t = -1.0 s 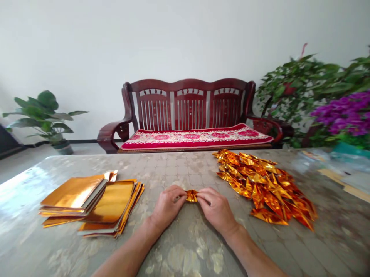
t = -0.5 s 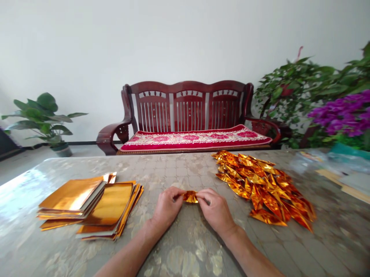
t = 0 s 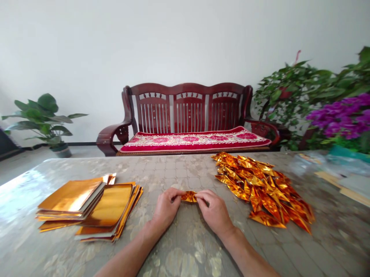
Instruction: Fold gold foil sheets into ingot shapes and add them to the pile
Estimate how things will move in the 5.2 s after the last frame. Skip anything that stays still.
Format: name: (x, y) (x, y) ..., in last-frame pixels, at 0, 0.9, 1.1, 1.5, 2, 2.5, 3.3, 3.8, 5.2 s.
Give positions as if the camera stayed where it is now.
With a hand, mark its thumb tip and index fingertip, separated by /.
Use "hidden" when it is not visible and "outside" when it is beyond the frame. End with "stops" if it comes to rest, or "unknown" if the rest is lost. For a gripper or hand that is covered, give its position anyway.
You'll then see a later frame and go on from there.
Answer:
left hand: (178, 196)/(186, 195) (180, 196)/(184, 193) (179, 196)/(183, 196) (179, 195)/(182, 196) (177, 194)/(177, 197) (178, 193)/(180, 193) (184, 196)/(188, 198) (182, 196)/(187, 196) (187, 200)/(189, 198)
right hand: (200, 197)/(193, 197) (203, 198)/(194, 194) (204, 196)/(196, 195) (203, 196)/(202, 190) (204, 194)/(206, 192) (204, 194)/(205, 193) (204, 198)/(194, 198) stops

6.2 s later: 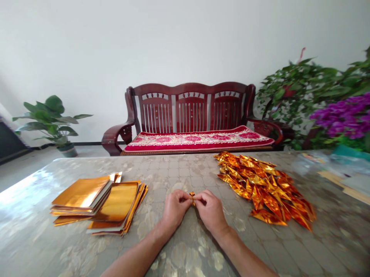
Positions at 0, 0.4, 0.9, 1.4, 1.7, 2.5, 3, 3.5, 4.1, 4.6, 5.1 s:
folded gold foil ingot: (193, 199) (192, 196) (193, 195) (194, 192) (194, 193) (195, 188) (209, 171) (256, 158) (275, 165) (263, 164) (262, 165)
left hand: (191, 200)/(192, 201) (184, 194)/(188, 193) (183, 194)/(188, 192) (182, 195)/(190, 191) (184, 193)/(190, 194) (177, 195)/(179, 185) (185, 196)/(188, 196) (185, 196)/(188, 198) stops
right hand: (197, 199)/(192, 201) (204, 201)/(194, 196) (205, 199)/(195, 196) (206, 196)/(197, 197) (207, 196)/(198, 198) (207, 193)/(200, 193) (219, 182)/(213, 180) (268, 167)/(263, 164) (288, 173)/(281, 170) (275, 168)/(268, 166) (275, 170)/(268, 170)

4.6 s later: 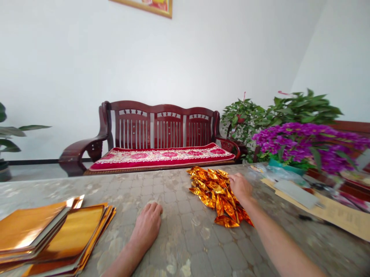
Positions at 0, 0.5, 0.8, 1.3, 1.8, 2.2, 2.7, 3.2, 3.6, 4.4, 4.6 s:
gold foil sheet with white back: (74, 231) (74, 231) (74, 231) (74, 231) (74, 231) (74, 231) (74, 231) (75, 234) (74, 236) (115, 232) (119, 233)
left hand: (157, 214)/(161, 216) (157, 214)/(161, 216) (156, 215)/(161, 217) (157, 216)/(162, 215) (109, 216)/(115, 214) (69, 241)/(81, 231) (81, 227)/(79, 235) (80, 238)/(85, 231) (84, 230)/(81, 238) (110, 224)/(115, 215) (118, 229)/(119, 204)
right hand: (231, 178)/(227, 177) (231, 180)/(227, 180) (231, 181)/(226, 178) (198, 188)/(191, 184) (176, 212)/(169, 210) (175, 213)/(168, 214) stops

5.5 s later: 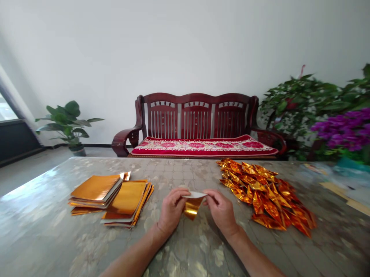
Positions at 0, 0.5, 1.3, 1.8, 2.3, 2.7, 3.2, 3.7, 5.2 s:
gold foil sheet with white back: (193, 203) (194, 196) stops
left hand: (184, 197)/(189, 197) (184, 206)/(188, 206) (184, 204)/(183, 207) (185, 205)/(182, 208) (183, 206)/(182, 207) (183, 205)/(183, 209) (183, 206)/(182, 207) (183, 204)/(181, 209) (183, 206)/(185, 201)
right hand: (207, 196)/(202, 195) (211, 209)/(199, 207) (204, 202)/(205, 209) (206, 205)/(207, 210) (207, 210)/(207, 214) (206, 206)/(208, 213) (205, 204)/(209, 211) (206, 205)/(209, 210) (206, 206)/(210, 208)

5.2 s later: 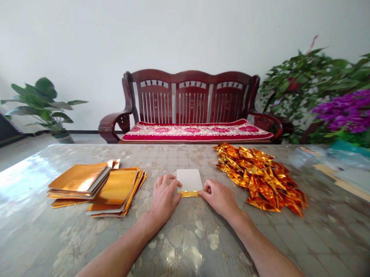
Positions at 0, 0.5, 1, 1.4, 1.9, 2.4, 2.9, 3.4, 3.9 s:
gold foil sheet with white back: (189, 182) (189, 182) (189, 183) (189, 182) (190, 180) (179, 173) (190, 180) stops
left hand: (178, 192)/(180, 187) (187, 205)/(192, 203) (180, 206)/(184, 204) (179, 201)/(181, 202) (187, 198)/(188, 200) (188, 194)/(193, 178) (180, 187)/(186, 184) (187, 189)/(187, 191) (184, 189)/(183, 194)
right hand: (202, 191)/(206, 193) (202, 190)/(205, 189) (203, 190)/(207, 185) (208, 185)/(206, 185) (204, 184)/(205, 185) (200, 191)/(191, 183) (201, 185)/(198, 185) (196, 189)/(196, 189) (199, 189)/(198, 191)

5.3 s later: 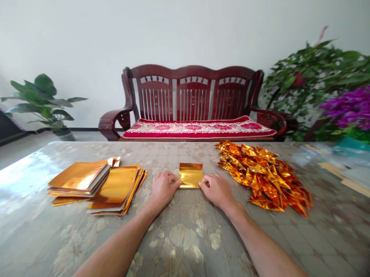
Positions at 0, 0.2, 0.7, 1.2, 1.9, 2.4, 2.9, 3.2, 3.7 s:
gold foil sheet with white back: (191, 175) (191, 176) (191, 175) (191, 175) (190, 175) (190, 176) (191, 174) (187, 174) (182, 170)
left hand: (180, 181)/(178, 186) (180, 182)/(177, 186) (180, 182)/(177, 186) (181, 183)/(177, 185) (186, 192)/(189, 192) (179, 197)/(185, 192) (181, 182)/(177, 180) (178, 180)/(177, 181) (176, 177)/(174, 165)
right hand: (202, 182)/(206, 187) (203, 182)/(206, 187) (202, 182)/(206, 187) (202, 182)/(206, 187) (200, 184)/(198, 183) (207, 194)/(198, 186) (203, 187)/(201, 190) (200, 186)/(198, 189) (195, 186)/(190, 185)

